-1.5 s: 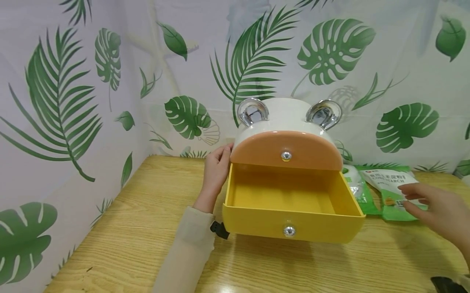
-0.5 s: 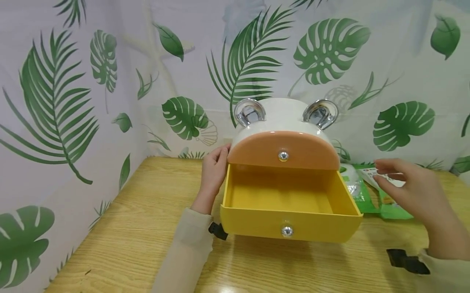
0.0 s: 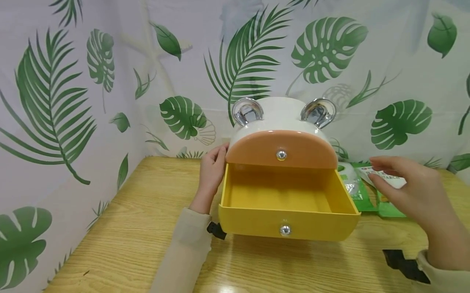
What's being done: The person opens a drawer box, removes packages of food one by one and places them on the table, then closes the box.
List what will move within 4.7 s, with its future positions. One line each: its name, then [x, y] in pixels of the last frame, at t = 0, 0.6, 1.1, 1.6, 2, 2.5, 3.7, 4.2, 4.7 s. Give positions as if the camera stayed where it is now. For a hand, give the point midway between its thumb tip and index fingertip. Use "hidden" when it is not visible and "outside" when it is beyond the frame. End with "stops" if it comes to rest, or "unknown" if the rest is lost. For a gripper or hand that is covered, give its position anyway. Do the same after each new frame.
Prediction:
yellow drawer: [286, 204] [286, 204] [286, 204] [286, 204] [285, 204] [285, 201] [282, 195] [281, 193] [280, 191]
right hand: [364, 166] [336, 197] [301, 221] [282, 226] [283, 228] [283, 223] [281, 217] [281, 210] [276, 206]

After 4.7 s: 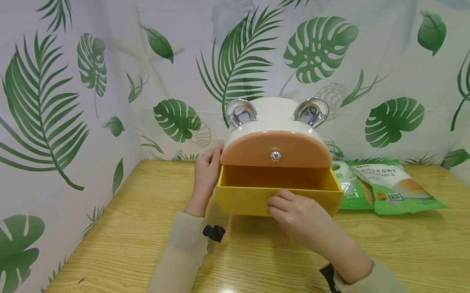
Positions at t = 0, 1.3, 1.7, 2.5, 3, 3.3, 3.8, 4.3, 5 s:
yellow drawer: [275, 191] [275, 184] [275, 183] [275, 179] stops
right hand: [271, 207] [274, 198] [274, 196] [276, 193] stops

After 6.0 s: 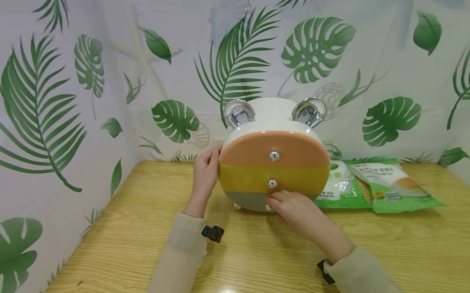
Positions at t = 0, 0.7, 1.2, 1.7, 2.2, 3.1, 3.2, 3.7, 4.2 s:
right hand: [275, 203] [275, 204] [275, 205] [275, 205] [273, 207] [274, 210] [274, 211] [274, 214] [274, 217]

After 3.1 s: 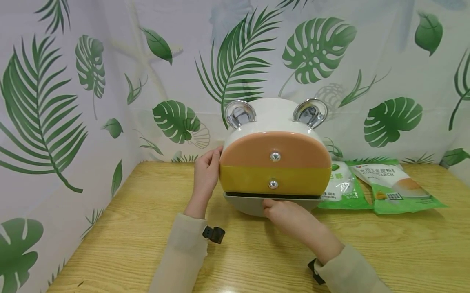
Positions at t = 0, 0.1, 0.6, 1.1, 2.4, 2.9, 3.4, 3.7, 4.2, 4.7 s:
gray drawer: [263, 205] [263, 205] [264, 206] [267, 207] [272, 214] [274, 217] stops
right hand: [275, 211] [275, 212] [275, 215] [275, 218] [277, 229] [278, 233] stops

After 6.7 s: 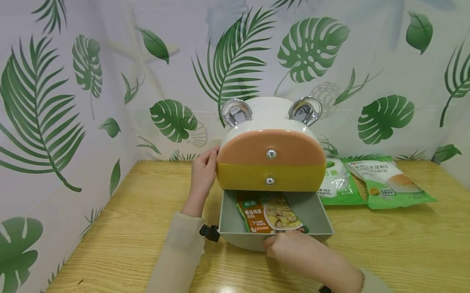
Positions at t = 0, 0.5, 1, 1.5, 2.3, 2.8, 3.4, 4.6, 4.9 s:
orange and green soup mix packet: [270, 215] [270, 215] [270, 215] [270, 215] [270, 215] [261, 218] [263, 218] [267, 210] [271, 213]
right hand: [280, 248] [282, 254] [282, 255] [284, 239] [292, 225] [285, 222] [283, 221] [292, 208] [298, 205]

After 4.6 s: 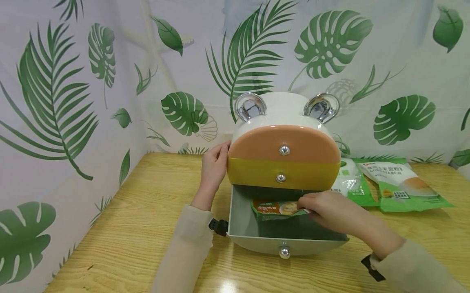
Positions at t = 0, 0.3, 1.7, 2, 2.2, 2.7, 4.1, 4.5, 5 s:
orange and green soup mix packet: [283, 208] [286, 212] hidden hidden hidden [388, 248] [379, 237] stops

